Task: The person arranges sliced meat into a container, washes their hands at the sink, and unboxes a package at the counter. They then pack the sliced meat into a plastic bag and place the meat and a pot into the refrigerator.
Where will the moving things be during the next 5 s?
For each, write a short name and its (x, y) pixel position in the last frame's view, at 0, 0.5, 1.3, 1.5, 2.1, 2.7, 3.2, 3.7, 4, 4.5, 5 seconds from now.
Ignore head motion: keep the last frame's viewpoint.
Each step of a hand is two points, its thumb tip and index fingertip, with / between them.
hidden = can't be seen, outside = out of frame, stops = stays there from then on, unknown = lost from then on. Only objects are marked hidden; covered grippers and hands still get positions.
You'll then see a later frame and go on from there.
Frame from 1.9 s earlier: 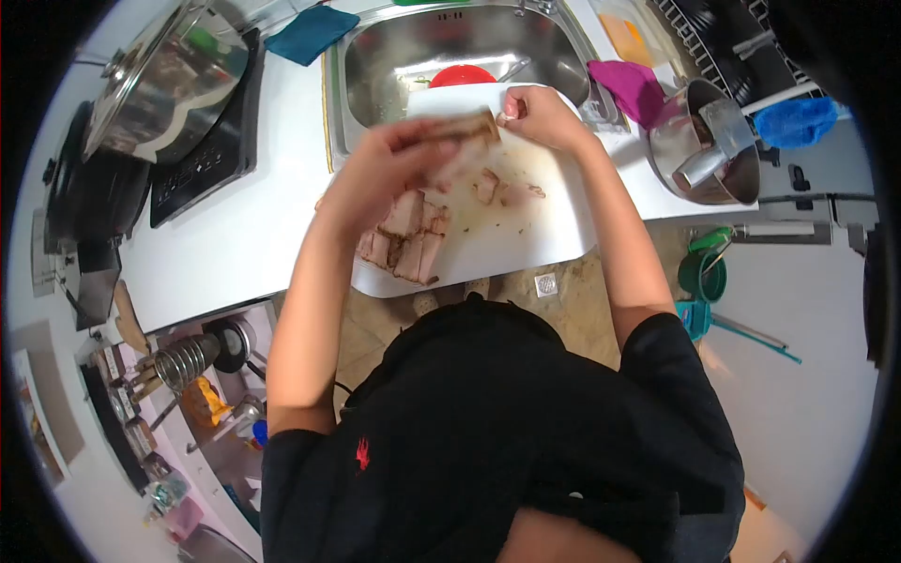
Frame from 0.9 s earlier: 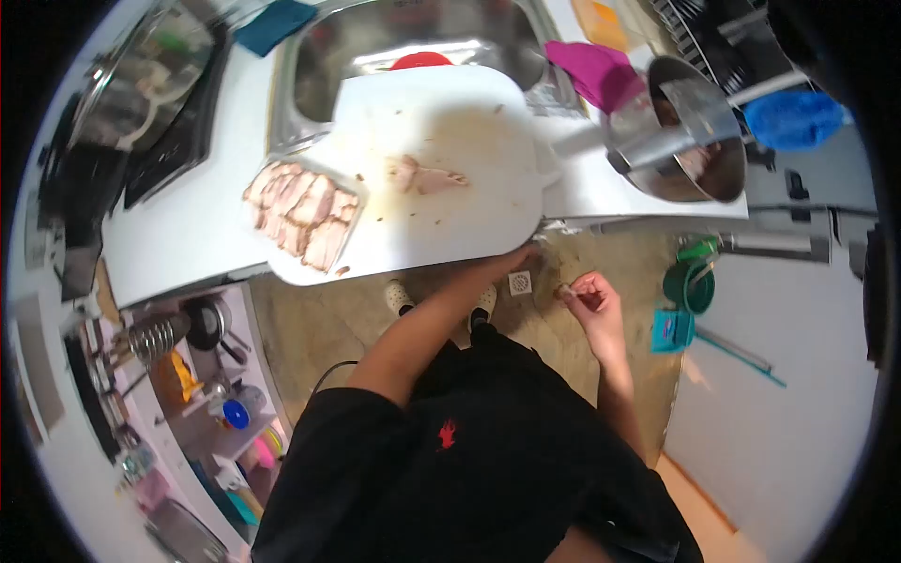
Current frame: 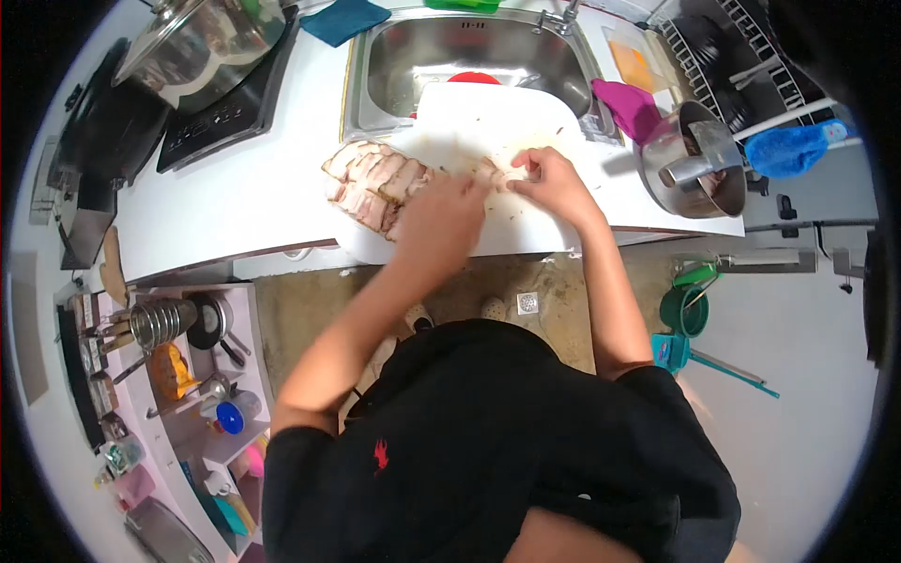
short pork scrap: (486, 172) (438, 173) (336, 184) hidden hidden hidden hidden hidden hidden hidden hidden
thin pork scrap: (508, 182) (536, 164) (464, 136) hidden hidden hidden hidden hidden hidden hidden hidden
left hand: (474, 205)/(480, 194) (491, 166)/(485, 165) (347, 189)/(352, 185) (306, 115)/(317, 106) (498, 23)/(499, 24) (516, 5)/(519, 6) outside/(526, 13) (528, 5)/(528, 13) (519, 17)/(518, 32) outside/(512, 13) (514, 6)/(536, 19)
right hand: (516, 182)/(518, 166) (544, 177)/(554, 172) (450, 142)/(464, 128) (568, 61)/(562, 61) (546, 16)/(547, 22) (538, 2)/outside outside/(507, 21) (502, 4)/(494, 17) (503, 1)/(494, 14) (488, 4)/(465, 10) (486, 7)/(491, 14)

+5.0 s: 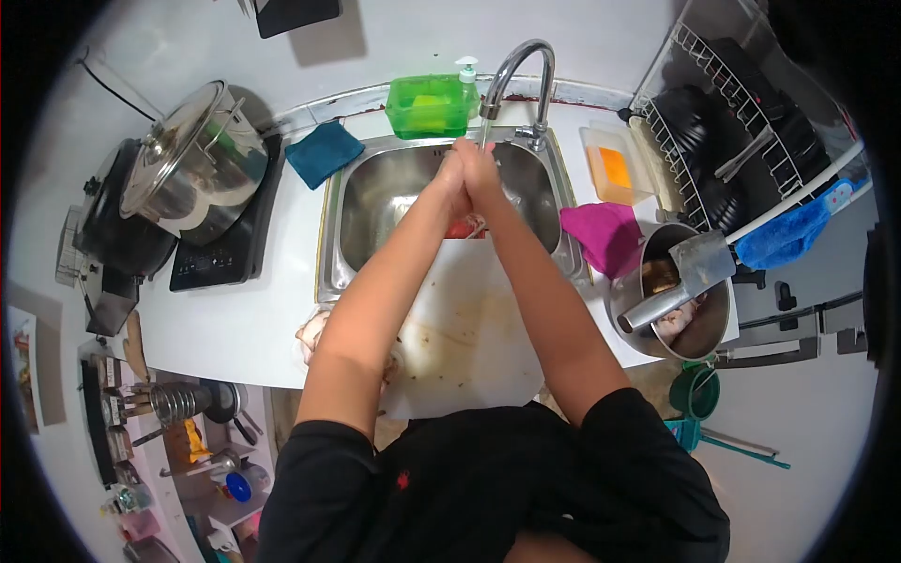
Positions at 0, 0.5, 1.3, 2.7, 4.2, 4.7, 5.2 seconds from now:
left hand: (469, 140)/(495, 150) (460, 176)/(462, 179) (422, 184)/(425, 184) (505, 482)/(510, 472) outside/(621, 561) outside outside
right hand: (440, 147)/(452, 148) (493, 147)/(498, 142) (466, 193)/(466, 177) outside outside outside outside

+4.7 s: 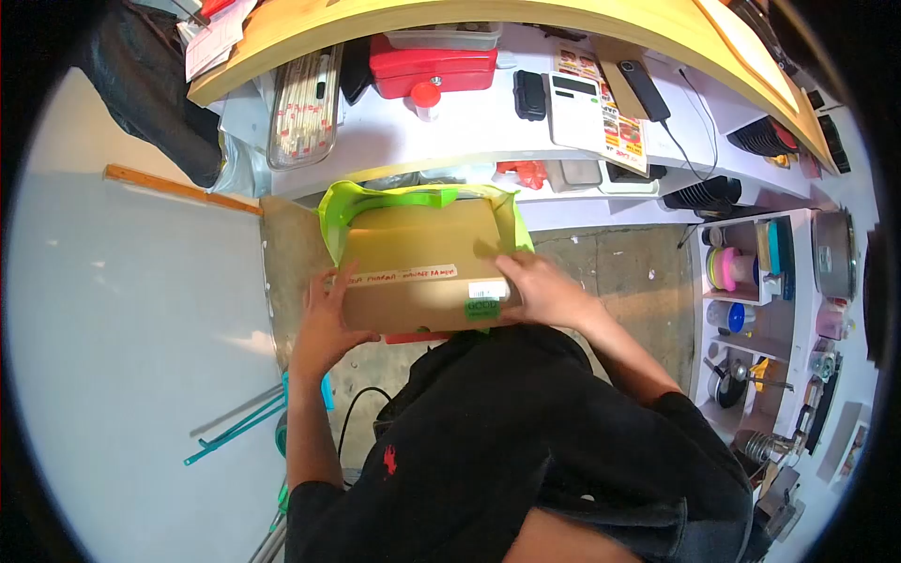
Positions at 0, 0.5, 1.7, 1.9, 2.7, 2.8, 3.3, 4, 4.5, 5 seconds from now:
brown cardboard box: (424, 267) (425, 246) (425, 252) (427, 253) (423, 251) (422, 250) (424, 247) (422, 260) (415, 259) (416, 254)
left hand: (376, 331)/(356, 270) (378, 294)/(352, 247) (359, 292)/(351, 279) (372, 308)/(356, 303) (378, 309)/(366, 272) (380, 312)/(364, 272) (382, 303)/(369, 259) (382, 320)/(350, 272) (449, 321)/(473, 281) (462, 308)/(484, 277)
right hand: (509, 304)/(499, 264) (494, 270)/(492, 236) (499, 280)/(500, 230) (510, 290)/(501, 256) (494, 309)/(483, 266) (493, 307)/(482, 264) (496, 302)/(475, 278) (479, 320)/(489, 279) (476, 320)/(484, 275) (491, 318)/(492, 290)

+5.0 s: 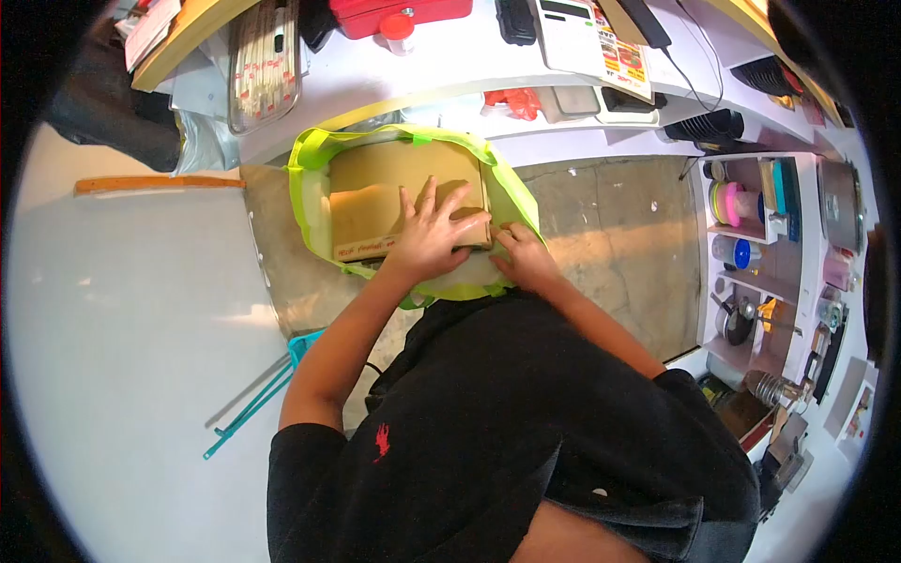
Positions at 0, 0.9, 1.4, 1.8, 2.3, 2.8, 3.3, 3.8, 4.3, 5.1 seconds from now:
brown cardboard box: (407, 198) (405, 202) (404, 202) (402, 196) (421, 199) (421, 199) (421, 199) (413, 217) (417, 216) (395, 183)
lime green tote bag: (414, 215) (414, 215) (414, 215) (414, 215) (412, 201) (436, 215) (502, 293) (517, 342) (484, 344) (557, 415)
left hand: (463, 252)/(485, 216) (493, 242)/(496, 219) (489, 253)/(487, 224) (491, 244)/(491, 208) (453, 157)/(446, 130) (336, 158)/(339, 136) (528, 419)/(541, 343) (564, 437)/(560, 415) (540, 440)/(531, 419) (571, 444)/(567, 446)
right hand: (495, 260)/(493, 229) (497, 253)/(497, 234) (493, 258)/(496, 243) (491, 253)/(496, 238) (518, 263)/(501, 239) (537, 271)/(514, 250) (514, 301)/(501, 288) (522, 373)/(520, 362) (530, 381)/(523, 377) (535, 407)/(570, 372)

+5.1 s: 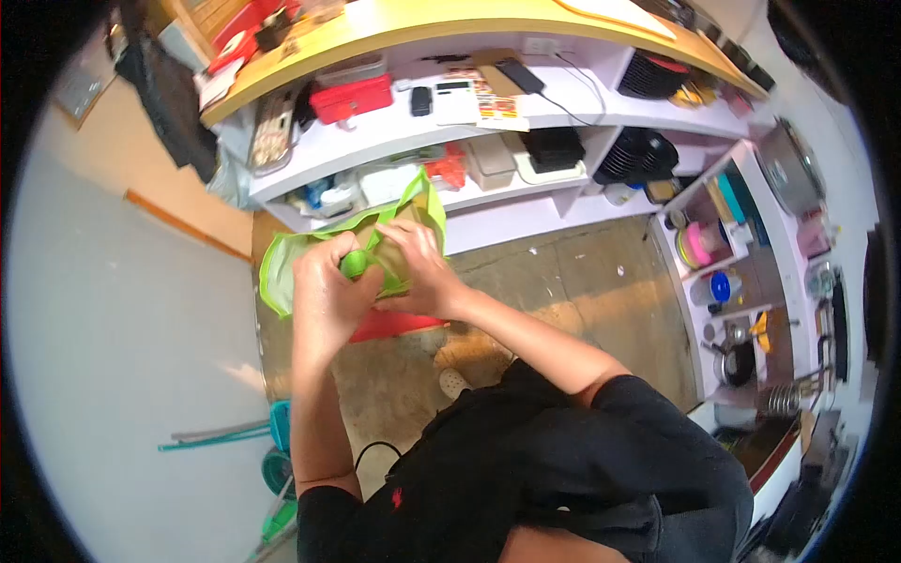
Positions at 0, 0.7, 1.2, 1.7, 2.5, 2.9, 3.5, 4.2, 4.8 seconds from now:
brown cardboard box: (352, 232) (541, 321) (553, 292) (523, 255) hidden hidden hidden hidden hidden
lime green tote bag: (359, 242) (569, 286) (566, 264) (541, 234) (538, 225) (545, 213) (537, 224) stops
white calculator: (455, 103) (455, 103) (455, 103) (455, 103) (455, 103) (455, 103) (455, 103) (524, 109) (552, 94)
colorful laminated menu: (497, 103) (497, 103) (497, 103) (497, 103) (497, 103) (497, 103) (494, 104) (555, 106) (574, 99)
black phone with cable: (520, 76) (520, 76) (520, 76) (520, 76) (520, 76) (520, 76) (520, 76) (537, 75) (547, 72)
flat brown board: (501, 73) (501, 73) (501, 73) (501, 73) (501, 73) (501, 73) (501, 73) (523, 79) (528, 68)
left hand: (378, 277)/(370, 273) (659, 260)/(663, 249) (600, 266)/(601, 232) (552, 210)/(545, 214) (551, 186)/(548, 186) (541, 178)/(537, 177) (457, 132)/(447, 142) (522, 124)/(516, 130) (550, 112)/(543, 115)
right hand: (383, 301)/(381, 232) (614, 293)/(604, 295) (609, 242)/(593, 248) (557, 208)/(559, 212) (549, 197)/(547, 200) (536, 186)/(535, 189) (519, 116)/(511, 123) (575, 94)/(584, 97) (550, 78)/(562, 70)

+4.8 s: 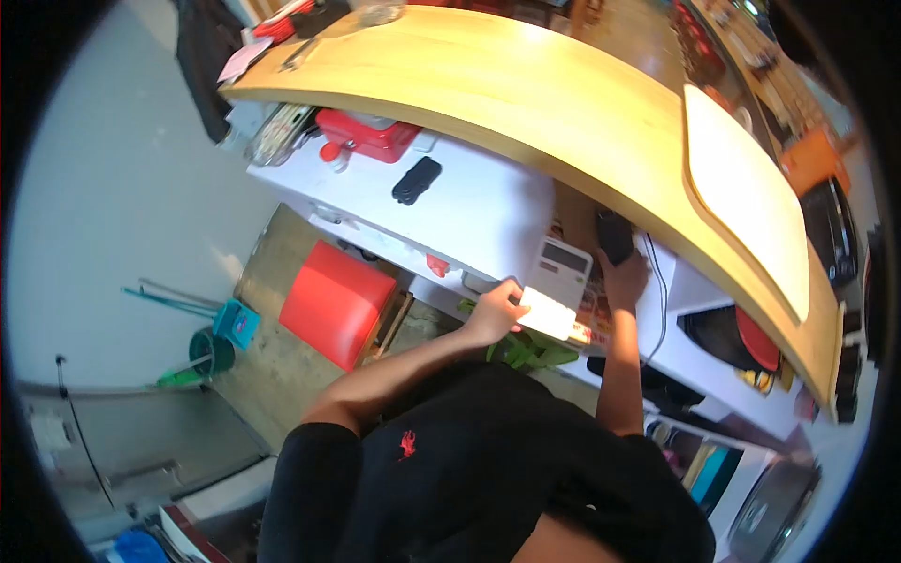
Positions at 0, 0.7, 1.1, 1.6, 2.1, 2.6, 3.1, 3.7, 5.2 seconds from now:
black phone with cable: (614, 234) (619, 248) stops
metal tray of wrapped chopsticks: (283, 134) (283, 134) (274, 133) (266, 145) (272, 141) (285, 127) stops
left hand: (528, 308)/(522, 303) (333, 226)/(335, 222) (256, 156)/(257, 163) (249, 177)/(252, 176) (254, 176)/(257, 175) (264, 147)/(275, 154) (335, 312)/(339, 302) (302, 480)/(302, 467) outside
right hand: (599, 251)/(630, 248) (628, 236)/(640, 234) (452, 228)/(464, 220) (440, 231)/(450, 223) (439, 230)/(449, 221) (416, 226)/(422, 220) (336, 287)/(332, 283) (269, 450)/(266, 451) outside

